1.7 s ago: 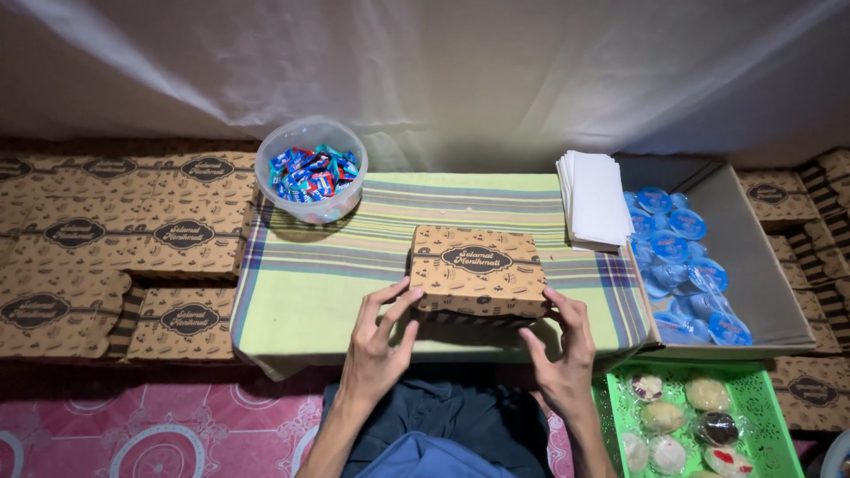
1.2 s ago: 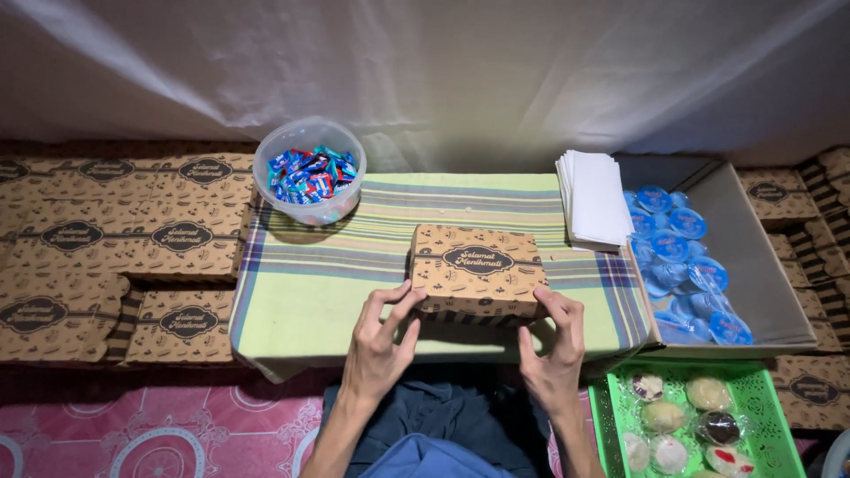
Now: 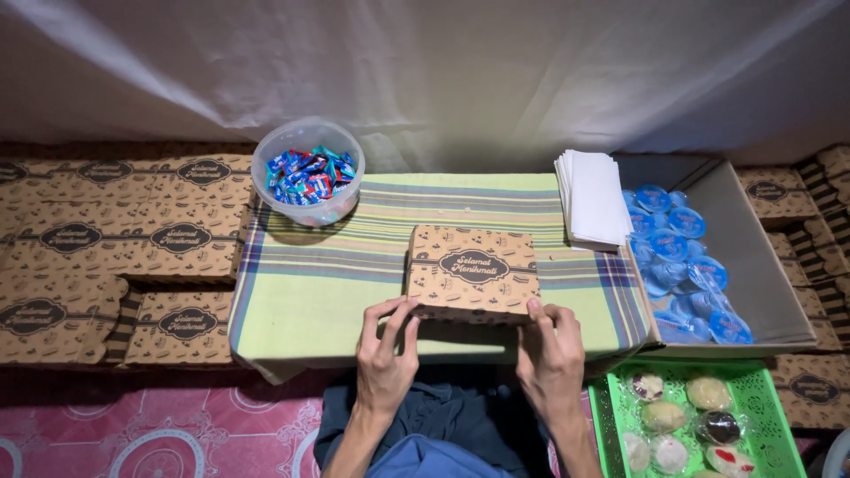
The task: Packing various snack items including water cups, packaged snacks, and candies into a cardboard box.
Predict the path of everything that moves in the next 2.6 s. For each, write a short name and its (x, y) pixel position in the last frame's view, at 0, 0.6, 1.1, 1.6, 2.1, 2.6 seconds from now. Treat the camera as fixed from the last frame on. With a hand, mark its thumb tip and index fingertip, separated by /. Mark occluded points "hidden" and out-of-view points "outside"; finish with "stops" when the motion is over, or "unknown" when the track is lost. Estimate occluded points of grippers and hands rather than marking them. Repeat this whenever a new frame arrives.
brown printed cardboard snack box: (473, 274) (473, 274) (471, 273) (475, 275) (469, 283) (240, 324)
left hand: (414, 322)/(412, 296) (410, 331)/(415, 305) (406, 332)/(411, 310) (443, 336)/(428, 249) (424, 339)/(427, 259) (240, 402)/(171, 330)
right hand: (521, 330)/(532, 292) (523, 333)/(527, 309) (557, 402)/(551, 385) (525, 402)/(526, 391) stops

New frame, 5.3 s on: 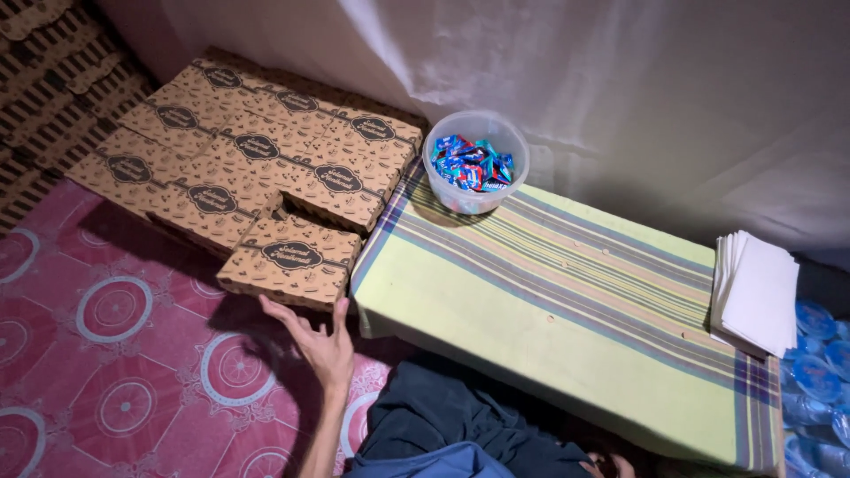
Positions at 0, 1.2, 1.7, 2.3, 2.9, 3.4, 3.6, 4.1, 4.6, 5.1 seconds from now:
brown printed cardboard snack box: (292, 260) (286, 255) (286, 257) (289, 260) (291, 255) (294, 254) (296, 253) (302, 243) (304, 234) (310, 236)
left hand: (347, 304)/(261, 304) (290, 318)/(252, 296) (230, 260)/(219, 268) (284, 292)/(229, 292) (320, 299)/(264, 296) (329, 292)/(262, 273) (313, 287)/(260, 269) (347, 298)/(274, 252) (349, 286)/(277, 249) (330, 295)/(297, 267)
right hand: (582, 461)/(590, 448) (579, 460)/(587, 446) (579, 458)/(584, 444) (579, 459)/(586, 442) (578, 460)/(587, 445) (579, 462)/(592, 448) (581, 460)/(590, 455) (577, 460)/(584, 447) (579, 462)/(587, 453) (591, 460)/(609, 463)

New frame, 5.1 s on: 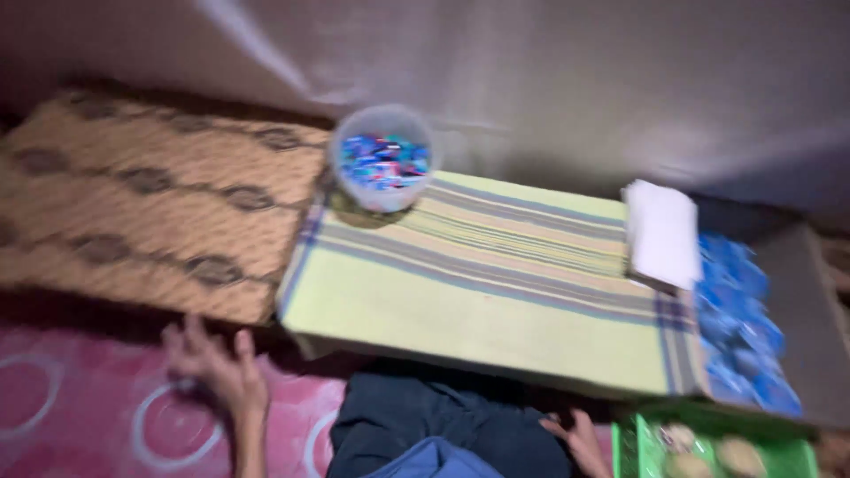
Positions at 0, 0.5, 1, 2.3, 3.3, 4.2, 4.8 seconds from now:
brown printed cardboard snack box: hidden outside outside outside (787, 309) (559, 281) (552, 281)
left hand: (242, 336)/(197, 314) (355, 285)/(360, 278) unknown
right hand: (546, 423)/(562, 420) (713, 449)/(701, 449) outside outside (705, 381)/(755, 384) (609, 319)/(609, 287) (568, 335)/(599, 279)

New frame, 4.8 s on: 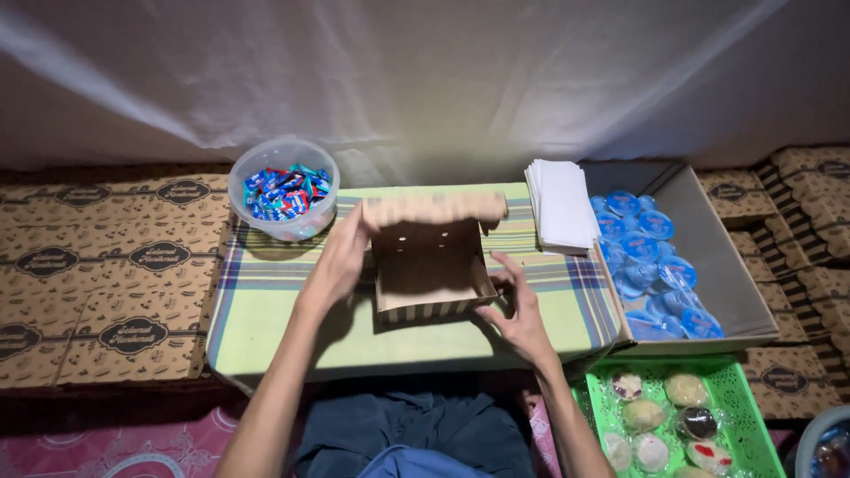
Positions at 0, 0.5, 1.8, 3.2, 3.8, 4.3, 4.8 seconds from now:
white paper napkin: (564, 204) (564, 204) (564, 204) (511, 242) (432, 281) (440, 269) (442, 288)
left hand: (378, 225)/(383, 229) (399, 207)/(364, 177) (384, 266)/(384, 235) (389, 274)/(371, 234) (435, 315)/(410, 271) (399, 273)/(363, 231) (412, 281)/(361, 229)
right hand: (474, 311)/(490, 253) (479, 310)/(486, 264) (519, 285)/(514, 267) (528, 255)/(539, 249) (435, 353)/(428, 306) (482, 270)/(489, 253) (488, 266)/(516, 232)

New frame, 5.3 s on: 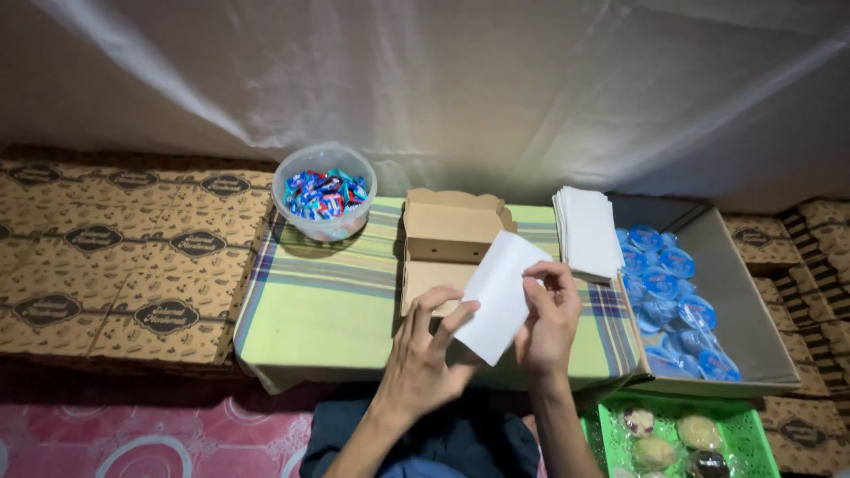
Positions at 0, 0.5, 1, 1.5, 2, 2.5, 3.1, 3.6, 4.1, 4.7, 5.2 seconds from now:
white paper napkin: (502, 296) (482, 282) (474, 280) (464, 279) (463, 281) (469, 279) (458, 277) stops
left hand: (482, 367)/(473, 301) (449, 299)/(452, 269) (433, 291)/(451, 265) (435, 268)/(446, 240) (425, 257)/(442, 241) (464, 290)/(457, 278) (466, 292)/(444, 285) stops
right hand: (528, 288)/(527, 277) (522, 289)/(523, 261) (510, 268)/(515, 257) (503, 256)/(508, 254) (503, 262)/(498, 255) (510, 265)/(499, 249) (481, 307)/(471, 286) (471, 296)/(466, 277) (474, 294)/(466, 274) (474, 299)/(472, 290) (477, 297)/(468, 272)

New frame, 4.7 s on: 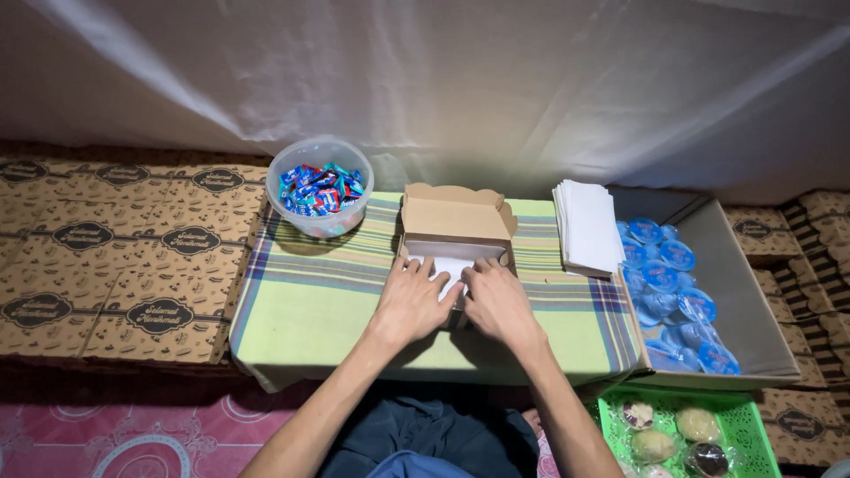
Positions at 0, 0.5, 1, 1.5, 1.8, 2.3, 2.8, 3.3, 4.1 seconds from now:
left hand: (459, 284)/(445, 280) (460, 284)/(446, 277) (462, 289)/(449, 290) (460, 287)/(442, 304) (407, 272)/(408, 246) (409, 278)/(406, 246) stops
right hand: (471, 294)/(469, 285) (474, 292)/(464, 267) (602, 286)/(605, 274) (624, 300)/(628, 290) (638, 307)/(637, 296) (630, 341)/(630, 333) (625, 354)/(626, 323) (646, 329)/(645, 331) (626, 336)/(655, 327)

